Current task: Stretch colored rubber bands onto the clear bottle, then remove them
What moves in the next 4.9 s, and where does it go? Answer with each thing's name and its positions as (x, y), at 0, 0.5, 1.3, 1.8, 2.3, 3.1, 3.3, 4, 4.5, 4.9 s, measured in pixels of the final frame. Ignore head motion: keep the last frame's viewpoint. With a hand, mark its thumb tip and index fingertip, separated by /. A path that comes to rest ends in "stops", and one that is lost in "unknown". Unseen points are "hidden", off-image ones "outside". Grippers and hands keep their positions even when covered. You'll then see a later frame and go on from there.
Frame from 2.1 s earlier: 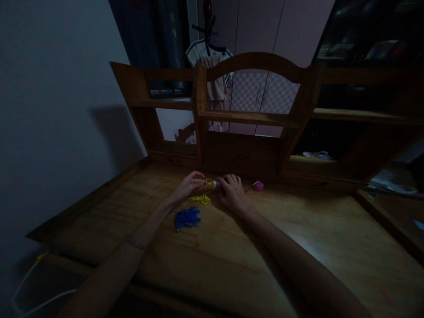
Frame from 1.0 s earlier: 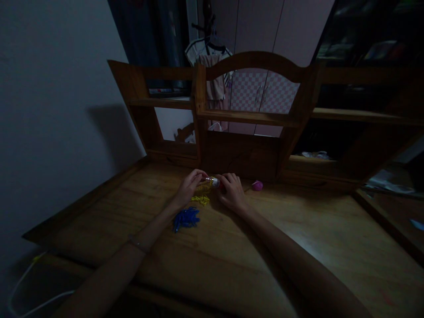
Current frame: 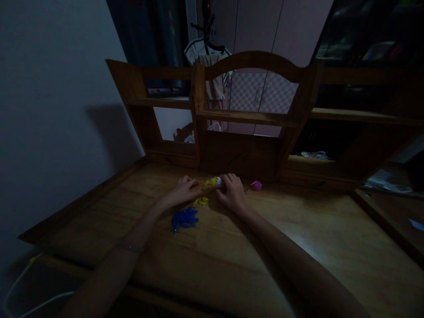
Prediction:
bunch of yellow rubber bands: (201, 201) (204, 201) (202, 200) (203, 188) stops
left hand: (201, 191)/(201, 184) (203, 203)/(210, 192) (205, 201)/(206, 198) (203, 184)/(202, 184) (204, 184)/(205, 182) (206, 181)/(206, 179) (207, 182)/(204, 179) (208, 185)/(208, 173) (210, 187)/(210, 175) (208, 182)/(214, 174)

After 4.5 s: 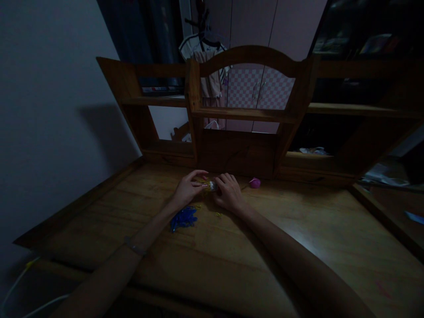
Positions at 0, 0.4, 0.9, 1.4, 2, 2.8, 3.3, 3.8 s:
left hand: (208, 186)/(208, 174) (206, 180)/(212, 173) (207, 182)/(207, 174) (202, 175)/(206, 168) (196, 173)/(205, 169) (194, 172)/(205, 170) (195, 173)/(205, 171) (200, 176)/(210, 175)

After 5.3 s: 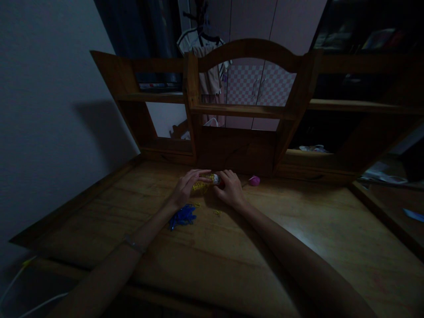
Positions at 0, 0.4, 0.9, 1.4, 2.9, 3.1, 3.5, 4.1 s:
left hand: (198, 174)/(210, 172) (188, 168)/(200, 169) (200, 185)/(209, 183) (202, 186)/(209, 179) (200, 182)/(200, 181) (201, 177)/(200, 176) (204, 175)/(202, 174) (205, 177)/(209, 175)

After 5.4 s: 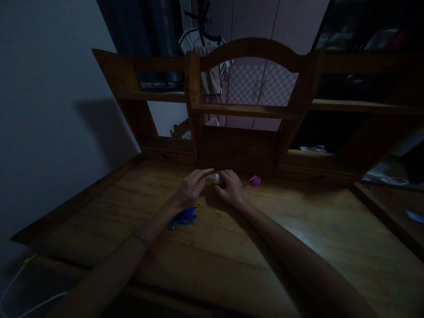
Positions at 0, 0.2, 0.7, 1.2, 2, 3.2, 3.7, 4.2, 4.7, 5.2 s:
bunch of yellow rubber bands: (207, 183) (200, 186) (200, 186) (200, 186) (200, 186) (200, 190) (201, 193) (204, 194) stops
left hand: (205, 179)/(213, 169) (199, 173)/(207, 164) (194, 170)/(205, 166) (195, 171)/(207, 167) (193, 169)/(204, 169) (197, 179)/(199, 183) (204, 182)/(202, 189) (206, 194)/(206, 192) (221, 216)/(220, 210) (200, 198)/(199, 193)

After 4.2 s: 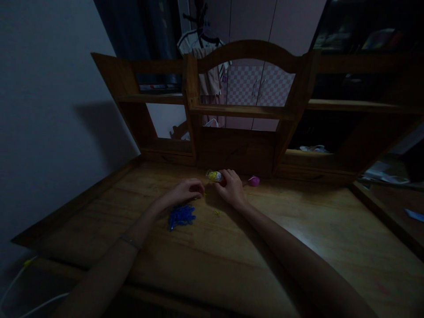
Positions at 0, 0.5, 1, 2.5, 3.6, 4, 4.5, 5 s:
bunch of yellow rubber bands: (202, 194) (202, 195) (202, 197) (204, 200) (205, 200) (209, 203) (210, 204) (201, 187)
left hand: (204, 195)/(204, 193) (219, 217)/(218, 210) (199, 198)/(198, 194) (209, 195)/(209, 197) (204, 197)/(205, 196) (211, 203)/(211, 200) (210, 204)/(213, 199) (212, 203)/(213, 204)

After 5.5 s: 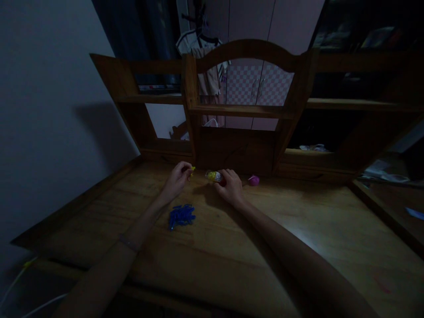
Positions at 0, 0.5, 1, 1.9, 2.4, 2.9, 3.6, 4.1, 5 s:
bunch of yellow rubber bands: (192, 169) (201, 178) (204, 180) (206, 182) (207, 181) (209, 179) (210, 179) (211, 178) (214, 173)
left hand: (194, 170)/(195, 171) (200, 176)/(203, 178) (205, 179)/(202, 177) (205, 181)/(202, 179) (201, 176)/(206, 179) (205, 180)/(206, 179) (199, 173)/(209, 180) (209, 180)/(210, 181) (209, 196)/(213, 193)

